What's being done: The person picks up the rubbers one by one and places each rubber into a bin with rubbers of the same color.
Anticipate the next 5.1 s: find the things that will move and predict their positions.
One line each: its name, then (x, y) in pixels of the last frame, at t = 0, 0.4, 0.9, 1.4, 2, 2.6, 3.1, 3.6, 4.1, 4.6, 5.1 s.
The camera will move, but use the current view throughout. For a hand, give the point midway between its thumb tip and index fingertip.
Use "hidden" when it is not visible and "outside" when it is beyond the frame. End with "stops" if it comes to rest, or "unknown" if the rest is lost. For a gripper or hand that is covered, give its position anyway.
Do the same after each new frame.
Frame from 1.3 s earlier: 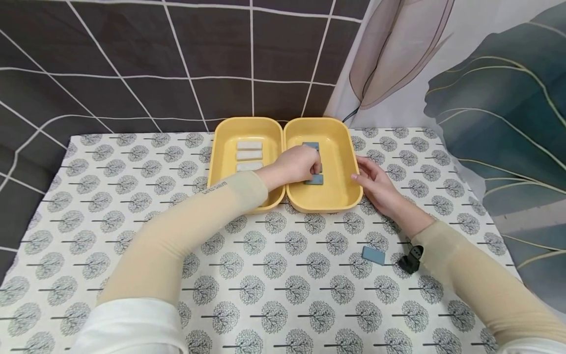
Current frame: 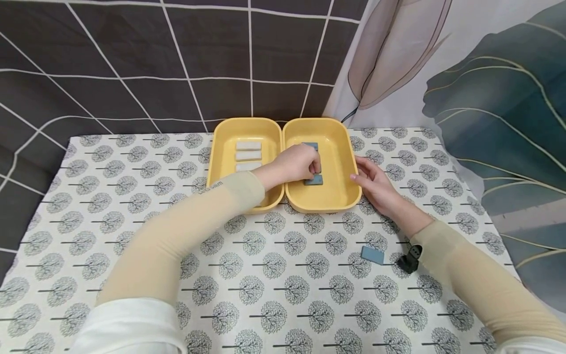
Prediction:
left hand: (318, 174) (318, 171) (328, 177) (352, 205) (377, 240) (380, 253) (378, 252) (377, 255) (377, 257) stops

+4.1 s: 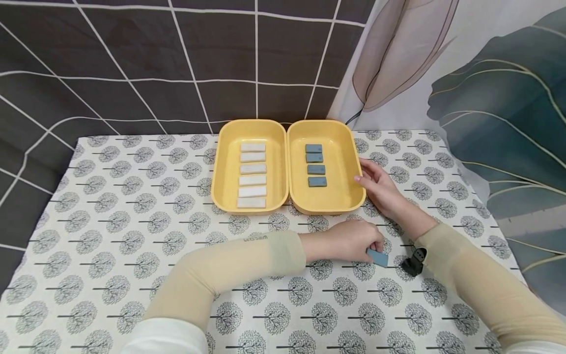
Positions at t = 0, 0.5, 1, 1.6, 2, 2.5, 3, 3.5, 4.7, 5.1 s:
blue rubber: (377, 257) (377, 257) (376, 259) (366, 256) (358, 245) (344, 215) (328, 191) (317, 181) (319, 193) (318, 194)
left hand: (381, 260) (381, 262) (380, 262) (369, 256) (360, 245) (346, 214) (331, 189) (317, 178) (322, 190) (322, 192)

